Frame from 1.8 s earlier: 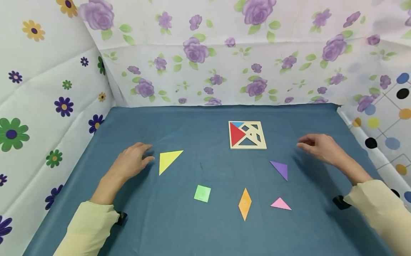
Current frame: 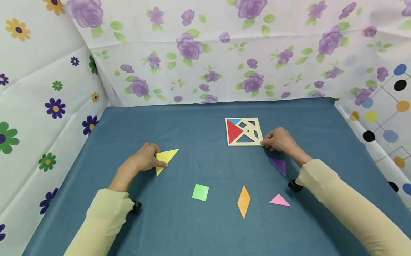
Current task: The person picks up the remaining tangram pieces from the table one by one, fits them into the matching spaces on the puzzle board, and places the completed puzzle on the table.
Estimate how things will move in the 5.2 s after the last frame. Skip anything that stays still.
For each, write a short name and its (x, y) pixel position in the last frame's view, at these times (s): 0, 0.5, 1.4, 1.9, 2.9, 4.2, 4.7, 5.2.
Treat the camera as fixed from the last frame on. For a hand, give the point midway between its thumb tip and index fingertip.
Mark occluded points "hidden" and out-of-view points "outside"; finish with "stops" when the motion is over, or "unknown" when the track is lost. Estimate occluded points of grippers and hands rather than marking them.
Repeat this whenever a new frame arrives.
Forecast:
large yellow triangle piece: (164, 159) (164, 159) (192, 145) (216, 139) (245, 135) (247, 138) (247, 140) (247, 142)
left hand: (162, 158) (163, 156) (190, 138) (213, 132) (242, 126) (244, 131) (243, 131) (237, 138)

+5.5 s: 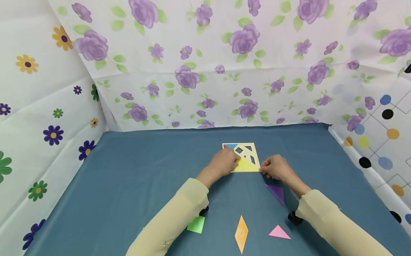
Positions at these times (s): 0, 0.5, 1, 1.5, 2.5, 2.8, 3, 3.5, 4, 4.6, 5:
left hand: (233, 162) (232, 165) (233, 161) (228, 158) (207, 183) (200, 195) (196, 204) (192, 214) (193, 218) (196, 220) (210, 222)

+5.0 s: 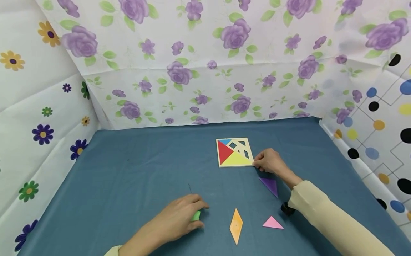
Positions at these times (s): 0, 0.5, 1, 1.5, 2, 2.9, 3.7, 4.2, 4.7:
orange parallelogram piece: (236, 226) (236, 226) (237, 225) (238, 227) (237, 229) (235, 227) (234, 225) (233, 203) (231, 171)
left hand: (205, 216) (228, 218) (239, 220) (239, 226) (236, 227) (234, 226) (232, 224) (230, 197) (228, 162)

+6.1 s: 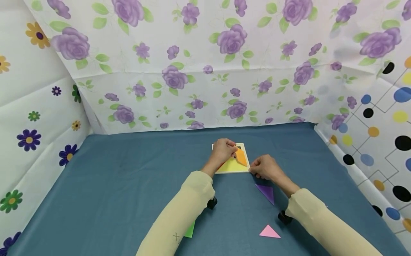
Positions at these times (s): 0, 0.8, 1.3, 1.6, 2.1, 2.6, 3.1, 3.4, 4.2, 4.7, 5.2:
left hand: (234, 147) (237, 150) (237, 154) (237, 158) (238, 160) (236, 156) (222, 158) (211, 173) (185, 214) (187, 224) (186, 225)

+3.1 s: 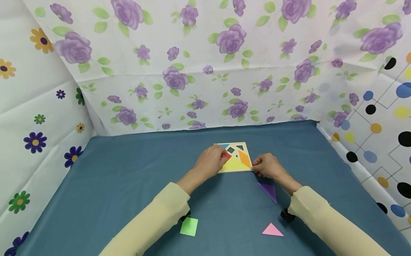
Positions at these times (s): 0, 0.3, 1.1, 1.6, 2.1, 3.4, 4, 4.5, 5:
green square piece: (189, 227) (189, 227) (189, 227) (188, 227) (189, 227) (194, 216) (204, 197) (210, 181) (210, 171)
left hand: (224, 157) (212, 173) (188, 213) (189, 223) (188, 224) (192, 210) (202, 192) (205, 176) (206, 166)

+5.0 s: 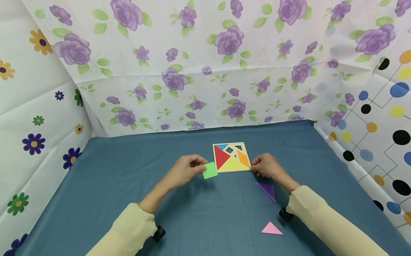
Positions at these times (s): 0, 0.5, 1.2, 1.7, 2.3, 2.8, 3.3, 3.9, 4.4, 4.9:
green square piece: (209, 170) (215, 161) (218, 153) (224, 148) (226, 148) (228, 148) (230, 148) (230, 147) (231, 149) (232, 150)
left hand: (205, 166) (211, 157) (214, 148) (220, 144) (223, 142) (224, 141) (226, 142) (224, 142) (223, 145) (223, 146)

